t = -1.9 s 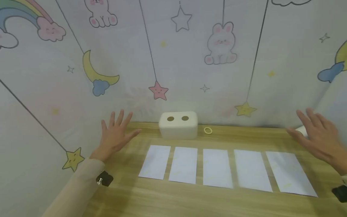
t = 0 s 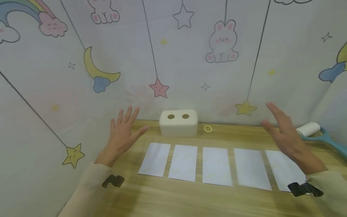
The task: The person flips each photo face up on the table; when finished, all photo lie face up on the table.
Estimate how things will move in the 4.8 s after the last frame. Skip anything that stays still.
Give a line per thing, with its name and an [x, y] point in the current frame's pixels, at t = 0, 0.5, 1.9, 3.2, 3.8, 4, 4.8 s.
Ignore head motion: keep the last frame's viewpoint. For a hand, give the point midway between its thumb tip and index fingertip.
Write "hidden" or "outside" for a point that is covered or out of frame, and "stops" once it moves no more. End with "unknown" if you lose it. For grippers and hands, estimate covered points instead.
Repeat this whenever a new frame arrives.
right hand: [261, 112] [249, 110] [196, 124] [169, 139] [166, 147] [165, 150] [164, 156]

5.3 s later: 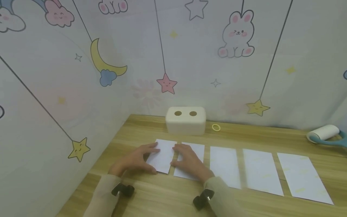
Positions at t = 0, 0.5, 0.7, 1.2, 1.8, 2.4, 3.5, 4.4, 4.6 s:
blue group photo with white back: [162, 156] [162, 154] [162, 153] [162, 151] [162, 152] [165, 151] [162, 152] [160, 150] [159, 148]
left hand: [155, 159] [154, 159] [155, 159] [156, 152] [158, 149] [161, 149] [158, 142] [152, 142] [149, 140]
right hand: [170, 154] [170, 154] [169, 152] [170, 148] [165, 149] [163, 149] [161, 147] [164, 146] [166, 146]

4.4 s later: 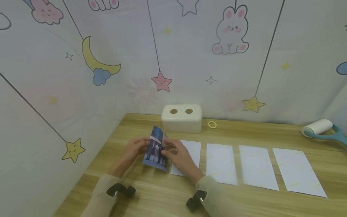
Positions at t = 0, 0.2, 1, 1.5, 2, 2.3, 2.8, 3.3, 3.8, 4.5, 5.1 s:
blue group photo with white back: [156, 149] [155, 147] [154, 147] [153, 153] stops
left hand: [148, 141] [144, 140] [141, 138] [141, 146] [142, 149] [142, 149] [141, 149] [141, 150] [142, 150] [156, 147] [175, 152]
right hand: [160, 145] [161, 145] [161, 147] [160, 151] [160, 153] [159, 153] [159, 154] [159, 154] [159, 154] [175, 142] [190, 144]

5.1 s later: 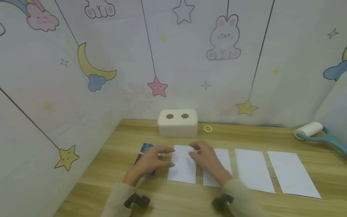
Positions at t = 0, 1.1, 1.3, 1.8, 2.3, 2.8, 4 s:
red-orange photo with white back: [183, 164] [183, 164] [183, 164] [184, 159] [183, 160] [182, 160] [179, 157]
left hand: [171, 156] [178, 170] [177, 169] [175, 167] [175, 167] [175, 159] [176, 152]
right hand: [187, 148] [192, 152] [192, 152] [193, 154] [192, 152] [190, 151] [178, 152]

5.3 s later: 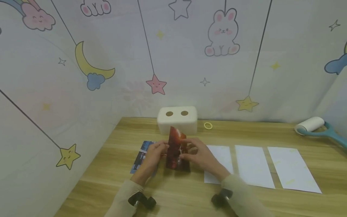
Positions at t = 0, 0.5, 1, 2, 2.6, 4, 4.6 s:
red-orange photo with white back: [177, 149] [176, 147] [177, 149] [176, 156] [175, 160] stops
left hand: [167, 144] [163, 142] [162, 141] [164, 149] [165, 153] [165, 154] [179, 151]
right hand: [178, 147] [184, 142] [184, 143] [183, 151] [182, 154] [182, 154] [194, 147]

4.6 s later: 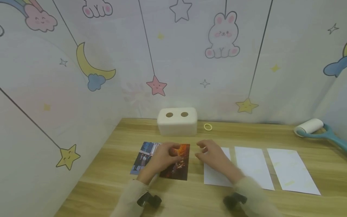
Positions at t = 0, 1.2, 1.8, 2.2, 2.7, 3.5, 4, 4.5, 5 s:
photo with plain white back: [218, 166] [218, 166] [218, 166] [219, 166] [219, 165] [218, 162] [217, 162] [215, 161] [214, 160]
left hand: [179, 152] [207, 163] [209, 169] [211, 171] [210, 170] [208, 168] [209, 163] [207, 162] [207, 158]
right hand: [194, 148] [221, 150] [222, 154] [222, 154] [224, 155] [225, 154] [224, 148] [220, 153] [215, 154]

